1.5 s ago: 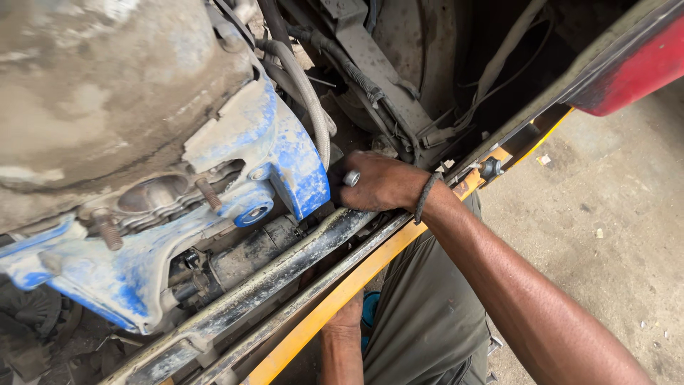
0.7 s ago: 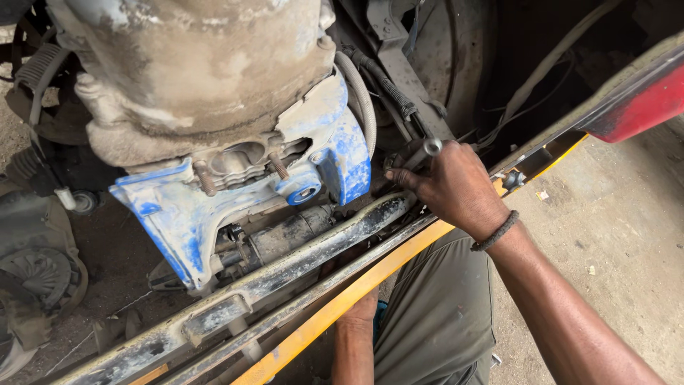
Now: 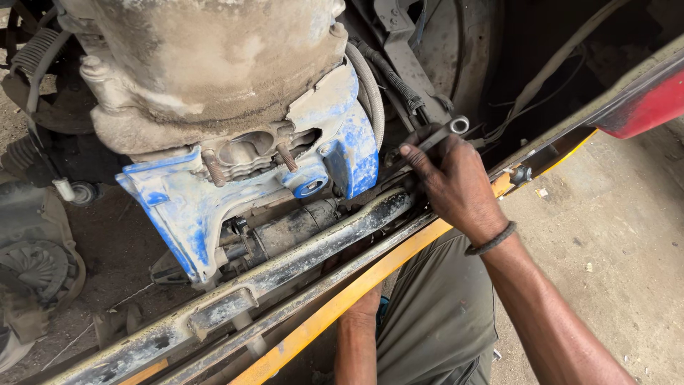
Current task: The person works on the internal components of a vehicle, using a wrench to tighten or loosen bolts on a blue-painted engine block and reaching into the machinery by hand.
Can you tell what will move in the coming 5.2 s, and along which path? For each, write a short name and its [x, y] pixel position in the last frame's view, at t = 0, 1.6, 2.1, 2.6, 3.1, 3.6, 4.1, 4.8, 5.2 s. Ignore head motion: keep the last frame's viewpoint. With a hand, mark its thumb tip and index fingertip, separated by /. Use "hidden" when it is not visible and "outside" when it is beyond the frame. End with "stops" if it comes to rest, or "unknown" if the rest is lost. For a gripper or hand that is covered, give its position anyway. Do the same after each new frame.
silver ring wrench: [417, 153] [387, 134] [381, 129] [407, 158] [385, 139] [404, 156] [414, 164] [410, 152] [391, 136]
left hand: [377, 246]/[365, 229] [373, 259]/[365, 251] [372, 259]/[365, 254] [374, 256]/[364, 251] [373, 257]/[368, 258] [358, 259]/[364, 248] [341, 256]/[353, 235] [341, 252]/[351, 231] [337, 256]/[348, 235]
right hand: [403, 153]/[421, 159] [382, 163]/[382, 152] [376, 166]/[392, 151] [392, 178]/[400, 174] [384, 163]/[389, 155] [391, 173]/[400, 173] [397, 173]/[399, 177] [401, 160]/[406, 179] [379, 173]/[379, 166]

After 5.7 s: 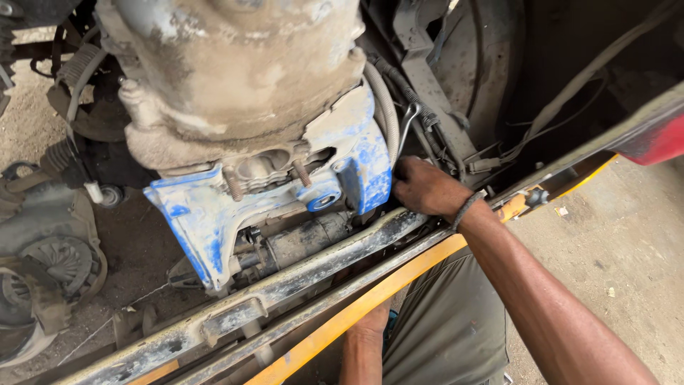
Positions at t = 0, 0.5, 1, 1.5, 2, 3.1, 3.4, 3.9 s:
silver ring wrench: [400, 148] [396, 149] [419, 176] [398, 145] [419, 156] [416, 144] [415, 176] [403, 148]
left hand: [342, 272]/[357, 259] [384, 268]/[372, 255] [384, 264]/[371, 252] [384, 267]/[377, 261] [387, 267]/[378, 256] [385, 265]/[376, 265] [387, 264]/[377, 262] [390, 271]/[379, 262]
right hand: [391, 183]/[397, 173] [390, 187]/[401, 175] [402, 196]/[412, 193] [394, 169]/[410, 174] [405, 166]/[422, 179] [414, 164]/[423, 168] [396, 186]/[408, 186] [399, 172]/[402, 168]

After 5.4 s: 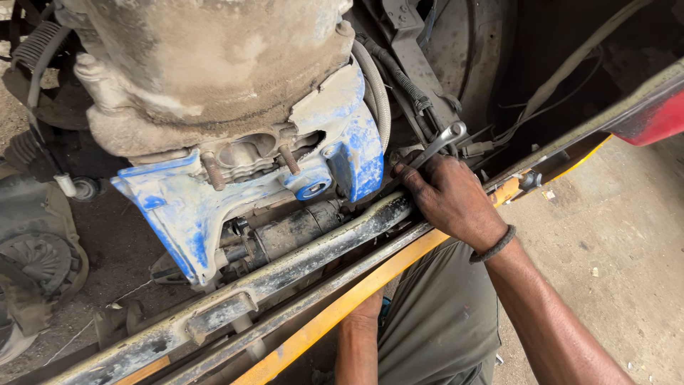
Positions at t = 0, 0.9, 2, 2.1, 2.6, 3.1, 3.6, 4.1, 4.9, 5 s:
silver ring wrench: [417, 161] [395, 142] [421, 166] [417, 158] [396, 136] [393, 122] [413, 163] [421, 159] [393, 131] [391, 131]
left hand: [374, 257]/[374, 250] [370, 260]/[372, 248] [343, 250]/[354, 230] [342, 250]/[353, 230] [354, 259]/[363, 243] [341, 256]/[350, 237] [343, 254]/[354, 243] stops
right hand: [401, 168]/[412, 176] [392, 165]/[402, 158] [408, 174]/[410, 177] [409, 169]/[415, 174] [394, 150]/[413, 162] [387, 154]/[399, 144] [402, 177]/[407, 174] [405, 170]/[410, 169] [390, 163]/[391, 152] [390, 162]/[395, 149]

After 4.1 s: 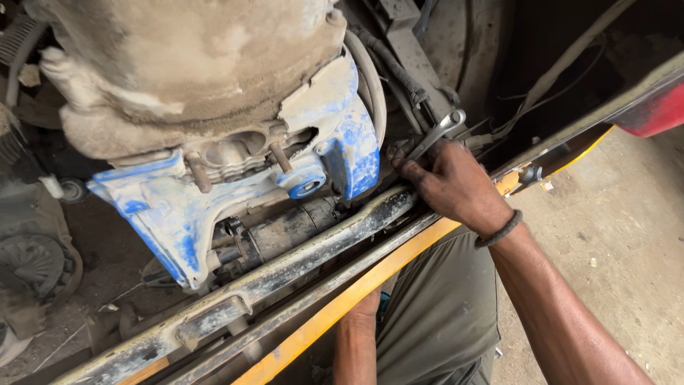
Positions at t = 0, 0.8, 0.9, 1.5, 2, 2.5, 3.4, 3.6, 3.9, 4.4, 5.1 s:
silver ring wrench: [417, 152] [387, 123] [385, 123] [410, 156] [387, 123] [393, 134] [389, 131] [391, 130] [413, 153] [414, 155] [386, 122]
left hand: [332, 256]/[345, 238] [334, 255]/[346, 239] [336, 255]/[346, 240] [339, 258]/[351, 243] [370, 258]/[374, 245] [376, 252]/[364, 243] [333, 258]/[344, 240] [363, 252]/[365, 239] [341, 254]/[352, 238] [346, 254]/[354, 234] [337, 251]/[348, 232]
right hand: [400, 164]/[405, 163] [384, 157]/[386, 144] [385, 155]/[390, 142] [392, 170]/[399, 169] [383, 158]/[381, 151] [383, 156]/[389, 147] [382, 159]/[389, 148] [385, 153]/[392, 147] [397, 168]/[407, 173] [397, 168]/[405, 168] [387, 151]/[383, 142]

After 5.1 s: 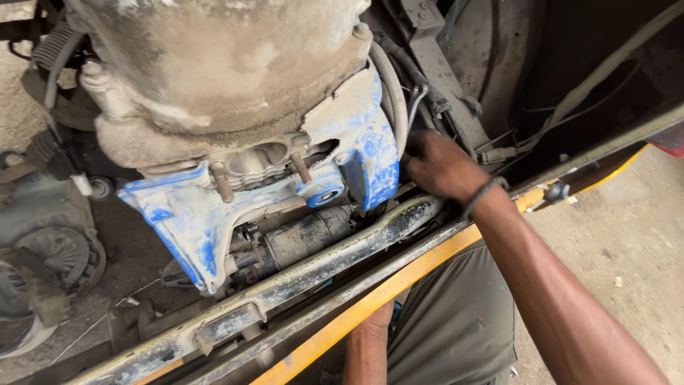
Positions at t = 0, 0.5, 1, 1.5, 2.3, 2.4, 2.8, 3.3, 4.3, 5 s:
silver ring wrench: [407, 132] [446, 124] hidden hidden hidden hidden hidden hidden hidden hidden
left hand: [353, 259]/[365, 240] [346, 264]/[360, 245] [386, 269]/[378, 258] [347, 267]/[361, 247] [345, 260]/[359, 241] [346, 261]/[360, 242] [347, 256]/[359, 247] [344, 269]/[362, 251] stops
right hand: [408, 161]/[403, 152] [431, 147]/[433, 144] [503, 226]/[498, 215] [405, 192]/[404, 177] [377, 194]/[379, 206] [378, 198]/[381, 210] [368, 204]/[374, 214] [387, 214]/[386, 220] [382, 210]/[382, 218] [368, 205]/[368, 212]

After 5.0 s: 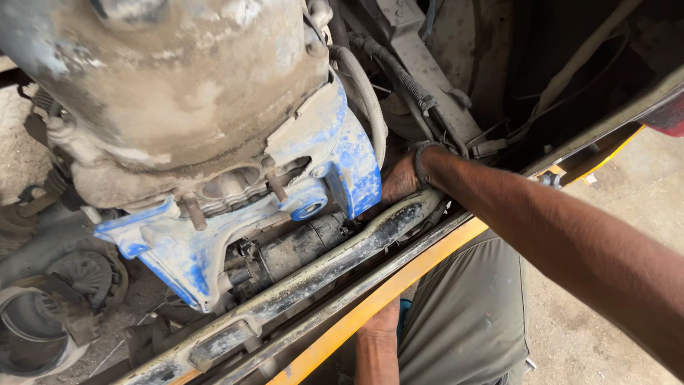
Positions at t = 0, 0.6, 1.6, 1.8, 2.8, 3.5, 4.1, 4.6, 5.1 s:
left hand: [346, 277]/[361, 256] [340, 262]/[358, 247] [344, 271]/[359, 257] [342, 264]/[359, 249] [339, 268]/[354, 251] [344, 267]/[361, 253] [347, 266]/[362, 253] [346, 267]/[357, 255] [341, 263]/[356, 246]

